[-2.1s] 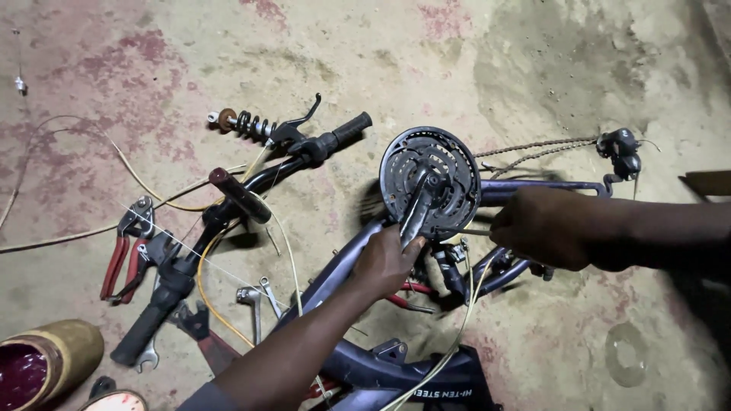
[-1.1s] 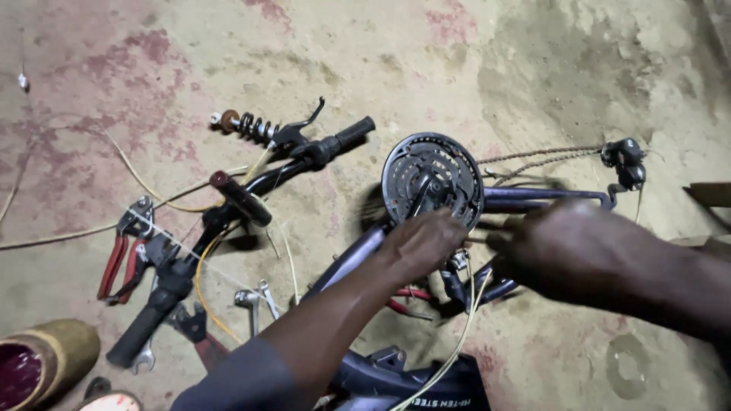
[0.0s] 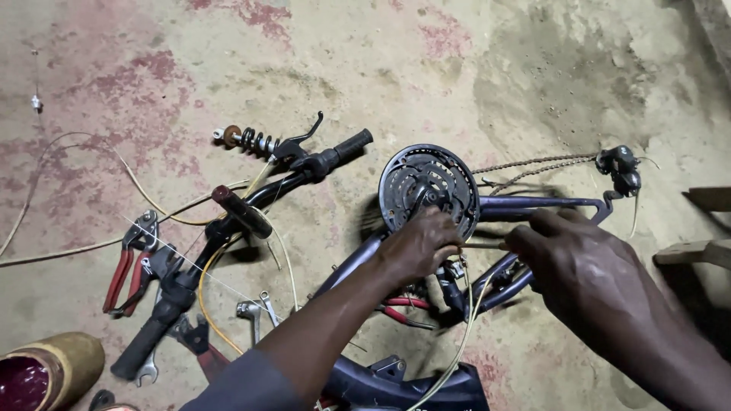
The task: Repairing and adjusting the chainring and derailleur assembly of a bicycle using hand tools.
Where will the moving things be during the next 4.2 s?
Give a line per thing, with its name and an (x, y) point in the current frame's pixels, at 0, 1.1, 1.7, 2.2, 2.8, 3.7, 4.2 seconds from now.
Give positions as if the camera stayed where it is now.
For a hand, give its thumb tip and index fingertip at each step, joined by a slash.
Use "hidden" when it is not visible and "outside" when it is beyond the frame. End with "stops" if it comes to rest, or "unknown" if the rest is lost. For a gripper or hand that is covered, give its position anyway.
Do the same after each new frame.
left hand: (451, 250)/(457, 248) (451, 252)/(463, 252) (452, 259)/(445, 213) (419, 262)/(401, 215) stops
right hand: (536, 269)/(521, 257) (519, 274)/(545, 251) (512, 263)/(552, 264) (523, 266)/(546, 264) (527, 269)/(544, 266) (537, 258)/(539, 265) (535, 257)/(538, 259)

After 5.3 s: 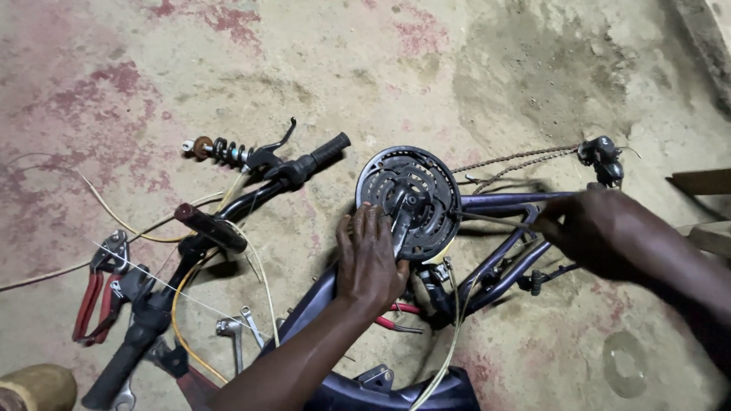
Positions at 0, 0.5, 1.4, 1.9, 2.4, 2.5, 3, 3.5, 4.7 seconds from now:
red-handled screwdriver: (532, 226) (520, 209) (495, 183) (537, 214) (532, 204) (531, 207) (508, 181) (531, 207) (525, 212)
right hand: (539, 225)/(545, 240) (528, 216)/(538, 232) (503, 196)/(518, 190) (551, 209)/(538, 239) (651, 202)/(643, 220) (650, 197)/(646, 213) (575, 197)/(589, 197) (552, 200)/(547, 231) (541, 219)/(537, 236)

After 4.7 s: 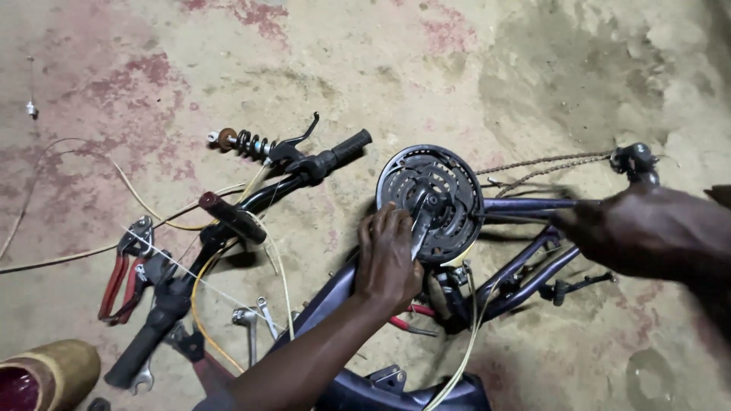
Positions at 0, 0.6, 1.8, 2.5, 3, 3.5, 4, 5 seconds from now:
red-handled screwdriver: (554, 221) (562, 223) (564, 219) (560, 219) (585, 197) (566, 206) (578, 191) (579, 192)
left hand: (411, 264)/(410, 228) (416, 259)/(401, 216) (412, 262)/(401, 221) (407, 267)/(402, 226) (431, 271)/(418, 216) (496, 219)/(510, 213) (515, 207)/(508, 206) (499, 214)/(507, 205)
right hand: (570, 229)/(565, 246) (576, 216)/(570, 241) (575, 225)/(586, 216) (586, 230)/(583, 223) (655, 178)/(642, 175) (621, 167)/(591, 175) (572, 189)/(587, 161) (560, 194)/(580, 166)

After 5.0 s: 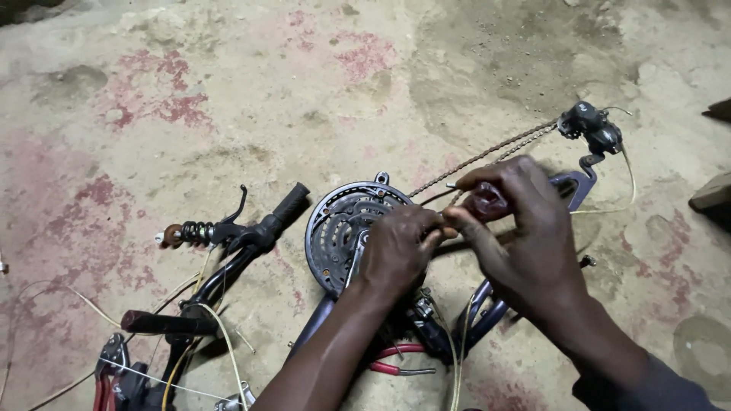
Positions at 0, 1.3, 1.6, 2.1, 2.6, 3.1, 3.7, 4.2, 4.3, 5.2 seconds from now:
red-handled screwdriver: (471, 209) (448, 175) (445, 177) (422, 166) (429, 161) (408, 159) (419, 166) (422, 169) (419, 169) (404, 163)
left hand: (436, 234)/(441, 222) (313, 244)/(313, 227) (320, 245)/(311, 226) (314, 242)/(308, 227) (312, 241)/(308, 225) (313, 243)/(309, 224) (313, 239)/(309, 224) (313, 231)/(309, 216) (313, 230)/(310, 214) (319, 215)/(309, 198)
right hand: (452, 216)/(460, 180) (469, 175)/(478, 162) (460, 176)/(470, 171) (419, 152)/(445, 117) (428, 155)/(444, 134) (405, 160)/(424, 130) (437, 123)/(469, 186) (421, 153)/(463, 154) (429, 158)/(448, 157) (401, 137)/(425, 147)

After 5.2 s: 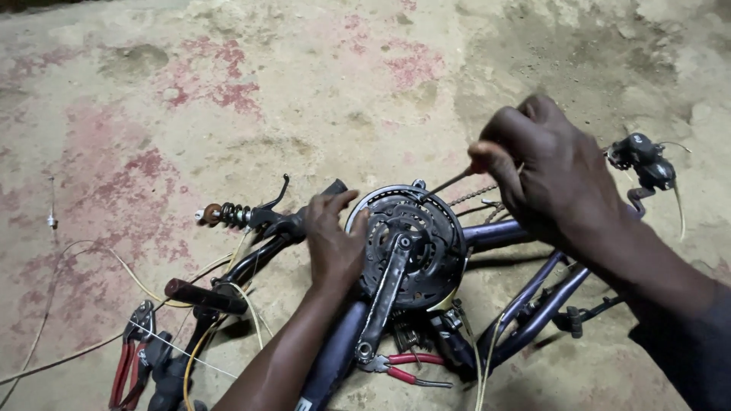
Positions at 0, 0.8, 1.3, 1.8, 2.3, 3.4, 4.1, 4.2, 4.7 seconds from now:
red-handled screwdriver: (471, 170) (459, 160) (469, 166) (481, 168) (470, 167) (465, 241) (475, 235) (501, 224) (524, 228)
left hand: (368, 215)/(359, 197) (444, 173)/(436, 189) (436, 196)/(440, 192) (416, 212)/(423, 191) (418, 209)/(421, 196) (358, 246)/(355, 236) (362, 249)/(351, 234) (362, 249)/(352, 235) (360, 280)/(356, 284)
right hand: (472, 145)/(492, 157) (443, 179)/(460, 152) (460, 178)/(453, 165) (457, 177)/(470, 175) (456, 180)/(451, 181) (462, 266)/(469, 264) (476, 249)/(482, 241) (494, 237)/(495, 233) (522, 230)/(525, 203)

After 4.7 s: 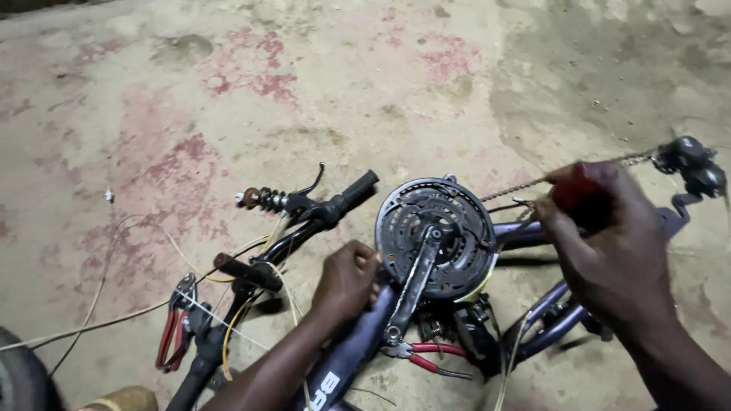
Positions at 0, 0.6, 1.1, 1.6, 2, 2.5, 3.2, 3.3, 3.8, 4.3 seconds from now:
red-handled screwdriver: (546, 209) (432, 242) (430, 240) (405, 239) (391, 247) (365, 263) (378, 254) (375, 252) (393, 245) (644, 201)
left hand: (378, 258)/(373, 262) (384, 259)/(378, 262) (381, 258)/(376, 261) (382, 254)/(375, 259) (384, 253)/(376, 257) (391, 257)/(404, 245) (401, 247)/(404, 247) (405, 244)/(401, 242) (408, 241)/(406, 235) (358, 231)/(351, 225)
right hand: (544, 211)/(549, 183) (459, 237)/(463, 208) (454, 238)/(460, 213) (408, 242)/(466, 223) (428, 260)/(405, 228) (417, 251)/(371, 261) (411, 247)/(396, 227) (397, 251)/(414, 223) (390, 248)/(409, 216) (652, 191)/(667, 159)

